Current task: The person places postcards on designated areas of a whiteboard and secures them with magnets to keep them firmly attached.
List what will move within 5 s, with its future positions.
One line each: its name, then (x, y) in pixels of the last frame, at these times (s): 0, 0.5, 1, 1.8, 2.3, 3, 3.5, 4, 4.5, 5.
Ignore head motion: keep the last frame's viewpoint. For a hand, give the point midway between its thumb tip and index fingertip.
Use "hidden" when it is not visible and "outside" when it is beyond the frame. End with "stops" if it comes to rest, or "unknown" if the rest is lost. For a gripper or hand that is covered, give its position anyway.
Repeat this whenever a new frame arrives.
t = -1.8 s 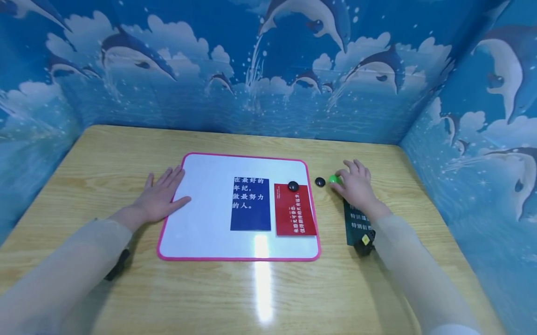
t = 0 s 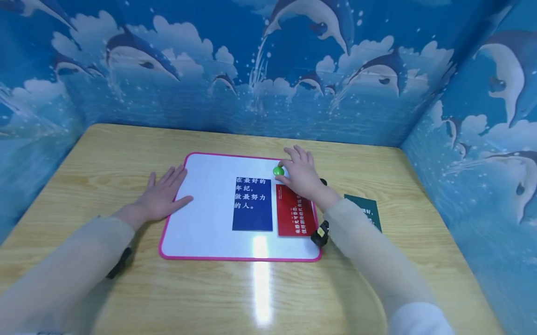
green round magnet: (279, 171) (268, 172) (259, 176) (254, 180) stops
right hand: (277, 174) (267, 174) (257, 177) (251, 182) (251, 175) (270, 172) (293, 176) (328, 181) (351, 195) (357, 200)

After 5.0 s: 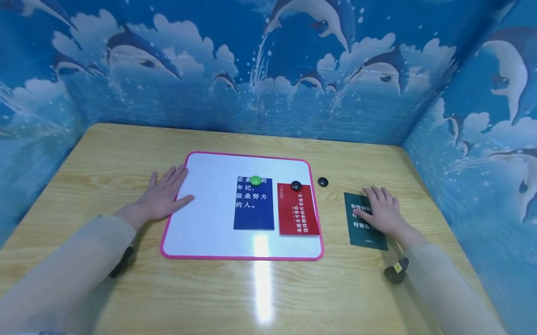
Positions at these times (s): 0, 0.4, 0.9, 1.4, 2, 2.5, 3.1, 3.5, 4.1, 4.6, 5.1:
dark green postcard: (365, 221) (360, 216) (359, 215) (357, 215) (353, 214) (353, 211) stops
right hand: (358, 199) (356, 196) (352, 212) unknown

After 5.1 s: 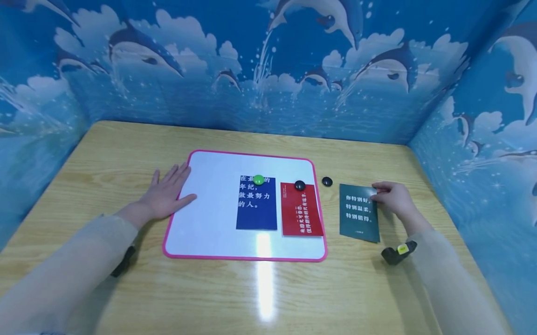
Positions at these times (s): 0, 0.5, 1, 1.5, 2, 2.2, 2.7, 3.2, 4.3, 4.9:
dark green postcard: (359, 212) (360, 211) (362, 210) (357, 204) (344, 198) (337, 194) (312, 188) (276, 188) (224, 198) (213, 200)
right hand: (372, 192) (376, 189) (378, 187) (375, 182) (363, 176) (355, 171) (331, 164) (295, 160) (241, 168) (232, 174)

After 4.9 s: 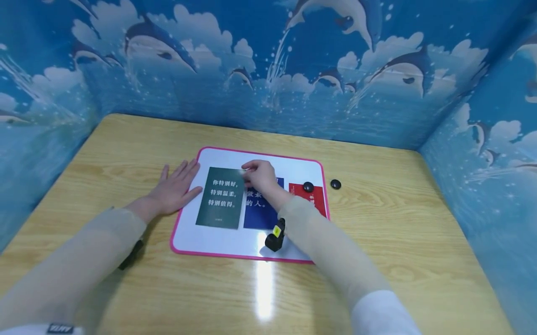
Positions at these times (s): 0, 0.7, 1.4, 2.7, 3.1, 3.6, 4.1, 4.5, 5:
right hand: (241, 172) (240, 171) (223, 177) (225, 180) (266, 165) (310, 166) (335, 174) (338, 178) (336, 182)

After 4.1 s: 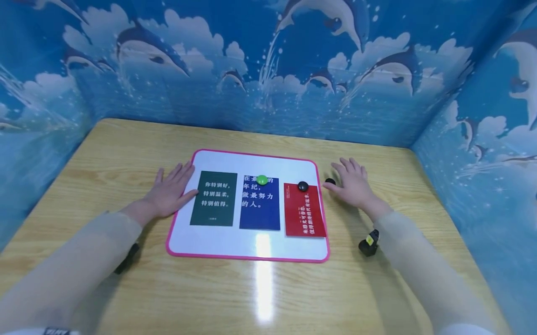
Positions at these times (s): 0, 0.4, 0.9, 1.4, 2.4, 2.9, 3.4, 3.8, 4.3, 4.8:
black round magnet: (330, 182) (330, 182) (330, 182) (330, 183) (328, 179) (319, 170) (296, 162) (273, 160) (246, 164) (224, 171)
right hand: (328, 173) (332, 178) (330, 181) (330, 183) (328, 180) (318, 171) (294, 164) (272, 161) (244, 165) (221, 172)

